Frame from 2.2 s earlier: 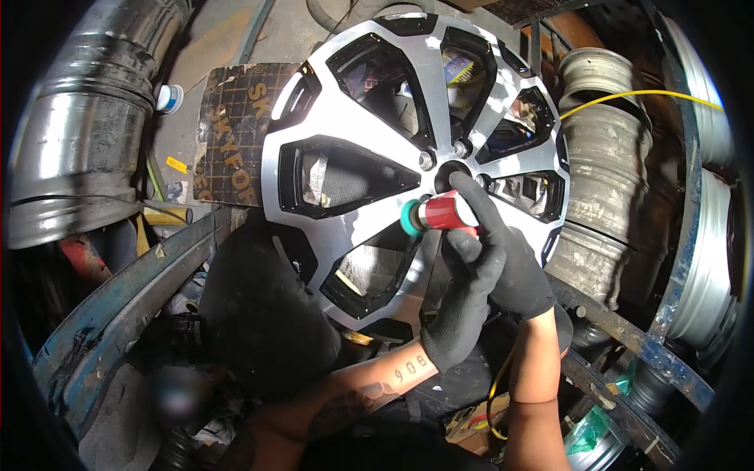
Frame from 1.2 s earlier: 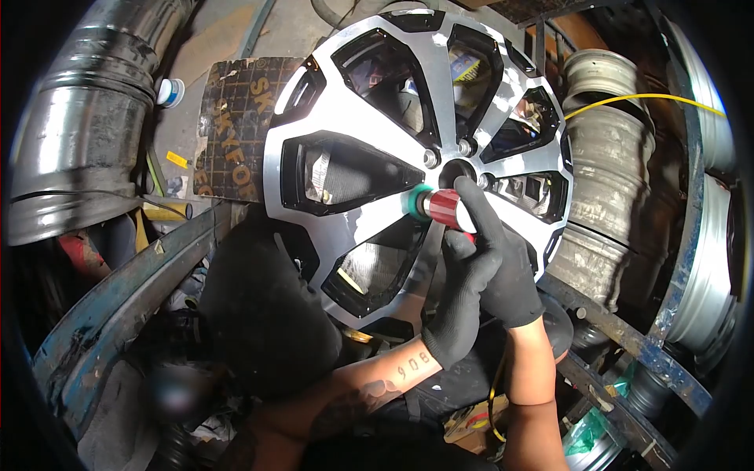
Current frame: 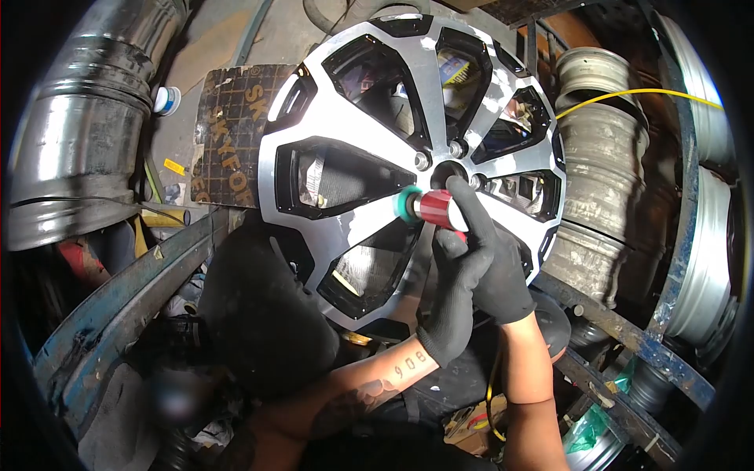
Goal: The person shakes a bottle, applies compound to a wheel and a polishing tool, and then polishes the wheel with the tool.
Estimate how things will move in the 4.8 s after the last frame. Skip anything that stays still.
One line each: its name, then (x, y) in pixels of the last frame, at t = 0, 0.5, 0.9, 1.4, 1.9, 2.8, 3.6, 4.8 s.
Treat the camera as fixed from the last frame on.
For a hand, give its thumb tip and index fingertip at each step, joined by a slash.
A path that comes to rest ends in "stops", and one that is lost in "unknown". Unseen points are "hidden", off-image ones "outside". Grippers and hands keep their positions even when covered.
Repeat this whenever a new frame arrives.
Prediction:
red mini polisher with green pad: (436, 210) (442, 208) (450, 216) (440, 206) (443, 199) (424, 211) stops
left hand: (476, 252)/(477, 233) (492, 248)/(487, 234) (498, 258)/(481, 232) (486, 250)/(472, 226) (492, 248)/(461, 223) (475, 252)/(462, 226) (470, 252)/(463, 232) (465, 249)/(466, 236)
right hand: (438, 237)/(456, 180) (454, 231)/(461, 175) (458, 239)/(467, 184) (445, 229)/(460, 175) (447, 222)/(465, 168) (428, 236)/(443, 180) (425, 241)/(437, 175) (431, 244)/(434, 184)

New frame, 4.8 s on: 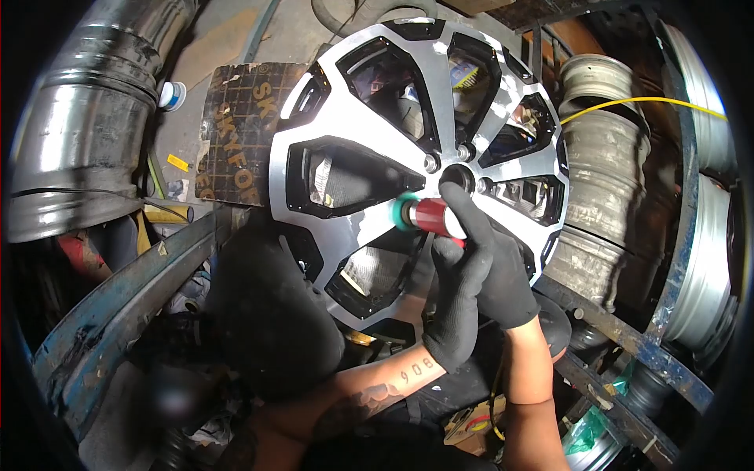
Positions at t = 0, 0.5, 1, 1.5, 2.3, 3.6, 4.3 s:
red mini polisher with green pad: (432, 217) (433, 218) (435, 221) (434, 221) (433, 219) (446, 209) (438, 213)
right hand: (442, 245)/(447, 186) (441, 250)/(443, 192) (445, 249)/(450, 185) (445, 250)/(446, 183) (441, 252)/(447, 188) (447, 235)/(462, 183) (444, 243)/(452, 188)

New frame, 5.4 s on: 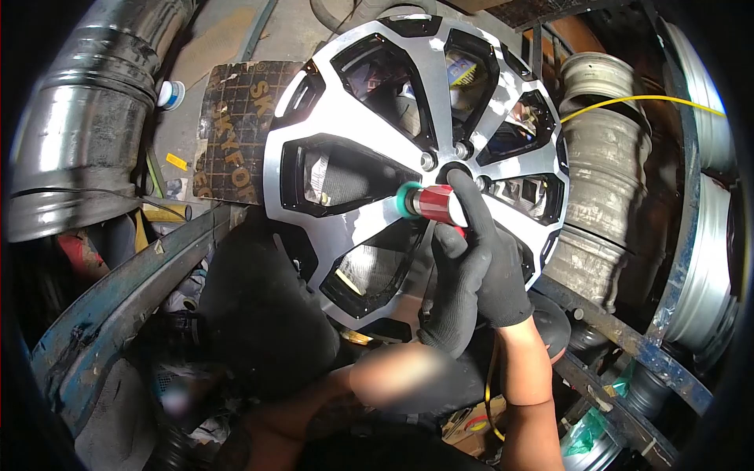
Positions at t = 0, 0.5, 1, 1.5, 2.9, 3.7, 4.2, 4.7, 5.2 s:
red mini polisher with green pad: (437, 205) (429, 222) (430, 221) (435, 211) (447, 202) (437, 219) (450, 210) (448, 207) (442, 211)
left hand: (473, 250)/(460, 222) (480, 257)/(477, 236) (496, 270)/(483, 243) (479, 253)/(463, 228) (493, 251)/(465, 221) (493, 252)/(485, 234) (495, 255)/(483, 234) (488, 257)/(475, 224) (491, 252)/(480, 232)
right hand: (437, 231)/(454, 177) (438, 247)/(450, 185) (440, 252)/(447, 184) (440, 238)/(456, 177) (450, 225)/(467, 172) (447, 242)/(456, 179) (451, 237)/(465, 176) (446, 232)/(470, 179) (446, 240)/(457, 177)

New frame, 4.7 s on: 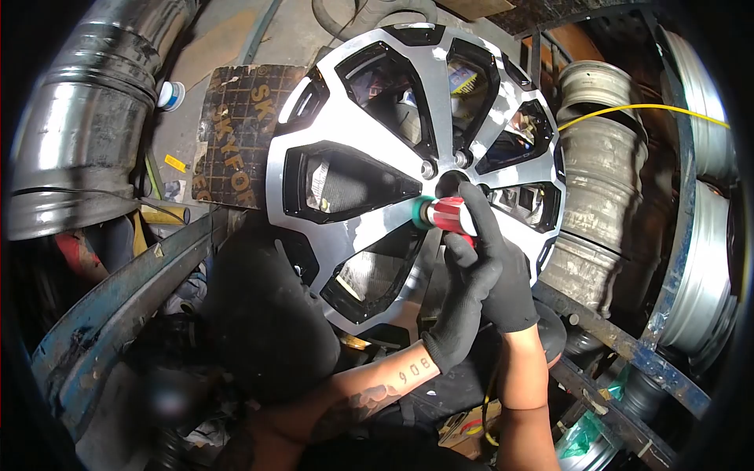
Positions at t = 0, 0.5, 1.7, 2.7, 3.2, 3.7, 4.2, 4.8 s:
red mini polisher with green pad: (448, 215) (443, 219) (454, 217) (457, 204) (425, 213) (402, 227) (398, 231) (401, 225)
left hand: (486, 265)/(474, 232) (490, 260)/(478, 240) (498, 264)/(483, 240) (507, 262)/(473, 229) (486, 271)/(437, 238) (475, 281)/(453, 254) (467, 285)/(443, 252) (463, 285)/(442, 252)
right hand: (447, 240)/(470, 189) (447, 248)/(458, 186) (460, 240)/(474, 183) (462, 228)/(476, 177) (432, 243)/(442, 179) (413, 257)/(417, 192) (410, 261)/(412, 198) (405, 258)/(410, 197)

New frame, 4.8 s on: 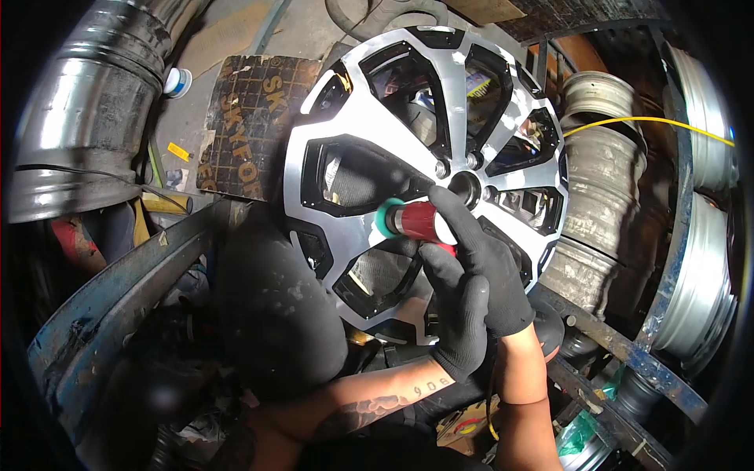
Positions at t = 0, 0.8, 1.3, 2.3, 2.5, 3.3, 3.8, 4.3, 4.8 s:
red mini polisher with green pad: (419, 221) (391, 233) (402, 230) (444, 218) (425, 228) (445, 222) (435, 232) (423, 244) (415, 248)
left hand: (476, 281)/(453, 249) (470, 285)/(451, 251) (464, 286)/(452, 250) (490, 273)/(455, 237) (484, 279)/(454, 246) (494, 278)/(465, 241) (491, 284)/(464, 252) (475, 296)/(447, 254) (476, 294)/(450, 259)
right hand: (427, 252)/(434, 194) (409, 272)/(402, 215) (412, 265)/(414, 204) (442, 248)/(458, 190) (436, 258)/(448, 194) (448, 252)/(462, 197) (443, 259)/(459, 197) (423, 279)/(435, 214) (422, 281)/(431, 220)

